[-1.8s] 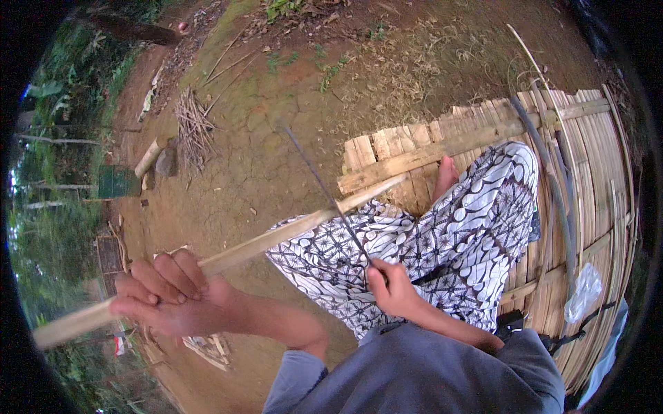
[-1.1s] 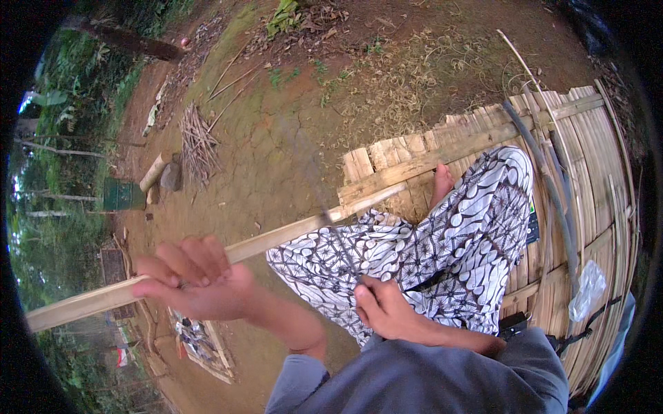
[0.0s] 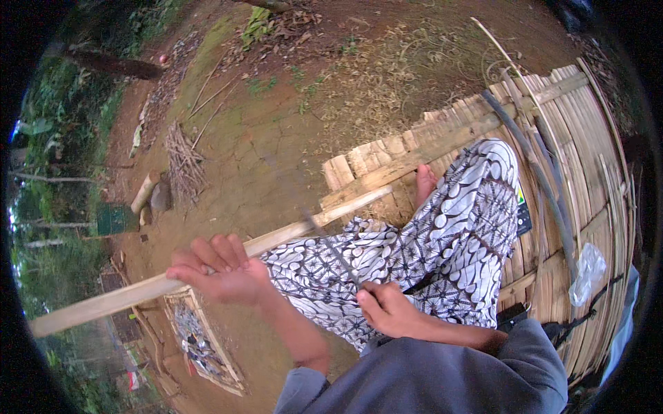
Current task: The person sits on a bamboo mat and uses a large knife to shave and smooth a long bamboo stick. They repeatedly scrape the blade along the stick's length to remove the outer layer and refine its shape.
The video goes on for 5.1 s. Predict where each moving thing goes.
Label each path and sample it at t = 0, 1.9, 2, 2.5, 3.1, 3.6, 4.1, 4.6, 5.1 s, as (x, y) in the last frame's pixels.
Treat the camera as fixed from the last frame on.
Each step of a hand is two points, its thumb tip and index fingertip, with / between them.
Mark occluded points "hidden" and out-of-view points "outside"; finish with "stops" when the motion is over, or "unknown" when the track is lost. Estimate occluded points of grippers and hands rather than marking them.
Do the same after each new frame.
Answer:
long bamboo stick: (254, 246) (270, 265) (266, 262) (267, 265) (268, 269) (271, 267) (267, 267) (268, 257) (261, 258)
large knife: (319, 231) (341, 223) (328, 235) (323, 239) (308, 235) (340, 211) (345, 217) (355, 214) (357, 214)
left hand: (163, 275)/(201, 271) (182, 302)/(222, 293) (179, 296)/(217, 291) (183, 303)/(222, 292) (187, 310)/(224, 298) (196, 310)/(233, 297) (194, 307)/(231, 292) (200, 288)/(237, 278) (197, 279)/(232, 272)
right hand: (357, 296)/(359, 303) (373, 281)/(374, 287) (361, 292)/(363, 298) (361, 295)/(366, 300) (360, 294)/(363, 295) (375, 277)/(376, 295) (375, 276)/(378, 291) (374, 274)/(376, 288) (365, 278)/(370, 289)

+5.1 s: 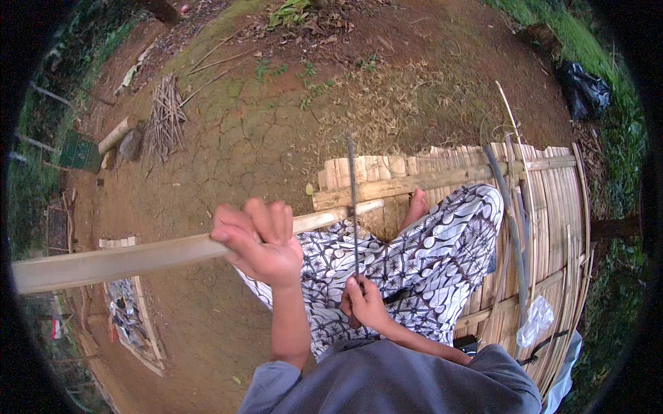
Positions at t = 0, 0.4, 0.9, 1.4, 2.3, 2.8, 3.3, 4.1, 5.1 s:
long bamboo stick: (297, 225) (296, 227) (237, 243) (169, 156) (301, 67) (380, 59) (359, 76) (315, 83) (332, 121)
large knife: (354, 215) (349, 217) (366, 222) (374, 222) (405, 165) (337, 236) (323, 229) (330, 168) (329, 52)
left hand: (210, 231)/(249, 233) (210, 237)/(249, 241) (248, 224)/(279, 229) (308, 177)/(327, 185) (311, 234)/(339, 241) (366, 256)/(376, 270) (359, 252)/(372, 267) (336, 261)/(355, 280) (348, 247)/(362, 266)
right hand: (348, 279)/(348, 291) (346, 285)/(346, 294) (357, 281)/(358, 293) (374, 271)/(374, 287) (392, 259)/(408, 254) (396, 264)/(415, 231) (382, 246)/(408, 217) (390, 180)/(421, 157) (402, 82)/(426, 84)

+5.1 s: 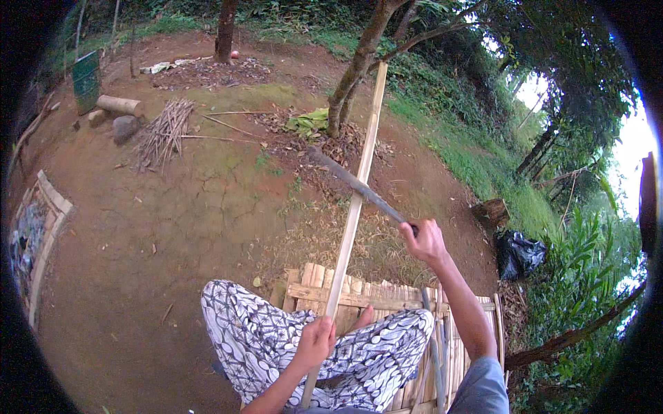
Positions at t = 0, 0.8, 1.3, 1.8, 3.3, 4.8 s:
long bamboo stick: (349, 233) (339, 205) (345, 213) (365, 213) (343, 216) (349, 226)
large knife: (365, 190) (297, 324) (298, 319) (311, 312) (343, 214) (369, 174)
left hand: (328, 319)/(332, 337) (308, 322)/(308, 342) (315, 318)/(314, 339) (326, 319)/(323, 340) (310, 323)/(310, 345) (319, 316)/(318, 337)
right hand: (399, 226)/(407, 231) (345, 313)/(361, 291) (346, 313)/(360, 290) (357, 296)/(371, 278) (389, 229)/(403, 220) (408, 198)/(423, 200)

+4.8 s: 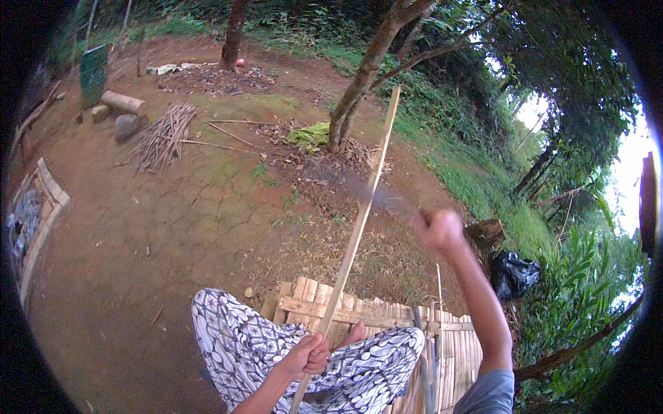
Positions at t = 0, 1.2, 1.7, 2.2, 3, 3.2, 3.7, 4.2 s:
long bamboo stick: (352, 246) (371, 235) (385, 234) (393, 239) (381, 238) (385, 238) (390, 234) (397, 236)
large knife: (375, 196) (316, 299) (413, 181) (353, 297) (432, 167) (417, 186) (359, 281) (368, 257)
left hand: (316, 332)/(314, 353) (324, 327)/(326, 355) (329, 337)/(329, 362) (336, 338)/(334, 363) (339, 336)/(338, 358) (336, 334)/(334, 359) (334, 341)/(334, 363) (336, 339)/(337, 364)
right hand: (412, 221)/(427, 223) (370, 307)/(392, 292) (448, 215)/(463, 223) (405, 290)/(424, 268) (447, 210)/(457, 217) (434, 223)/(441, 227) (407, 273)/(422, 252) (418, 270)/(434, 256)

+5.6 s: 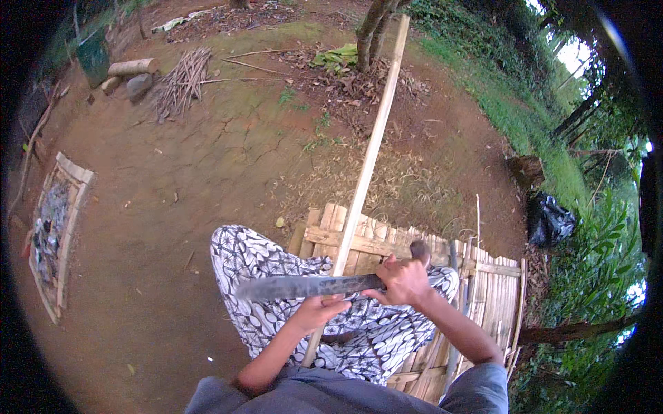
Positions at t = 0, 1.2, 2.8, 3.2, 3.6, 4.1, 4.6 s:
long bamboo stick: (364, 181) (346, 195) (345, 194) (337, 198) (344, 176) (359, 185) (360, 182)
large knife: (319, 286) (315, 266) (324, 234) (320, 233) (347, 200) (305, 275) (305, 269)
right hand: (367, 291)/(385, 271) (360, 282)/(378, 268) (363, 265)/(380, 261) (358, 265)/(375, 263) (376, 241)/(390, 240) (362, 273)/(381, 260) (359, 269)/(381, 256)

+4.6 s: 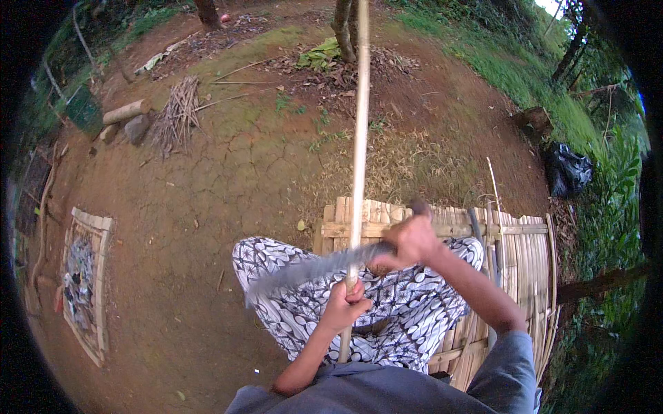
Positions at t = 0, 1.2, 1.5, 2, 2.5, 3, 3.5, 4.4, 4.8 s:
long bamboo stick: (359, 171) (358, 187) (373, 166) (389, 161) (396, 139) (303, 110) (375, 110) (358, 108) (386, 104)
large knife: (323, 266) (362, 169) (334, 266) (361, 245) (396, 133) (462, 82) (329, 232) (341, 173) (331, 164)
left hand: (370, 302)/(354, 295) (372, 299)/(358, 292) (374, 306)/(360, 301) (381, 312)/(366, 308) (380, 314)/(360, 318) (308, 258)/(352, 233) (353, 212)/(364, 252) (346, 209)/(357, 239) (358, 221)/(369, 254)
right hand: (376, 256)/(397, 240) (398, 205)/(417, 203) (388, 250)/(406, 230) (414, 212)/(430, 196) (441, 165)/(455, 173) (479, 153)/(475, 179) (404, 239)/(433, 215) (404, 197)/(427, 177) (413, 165)/(438, 145)

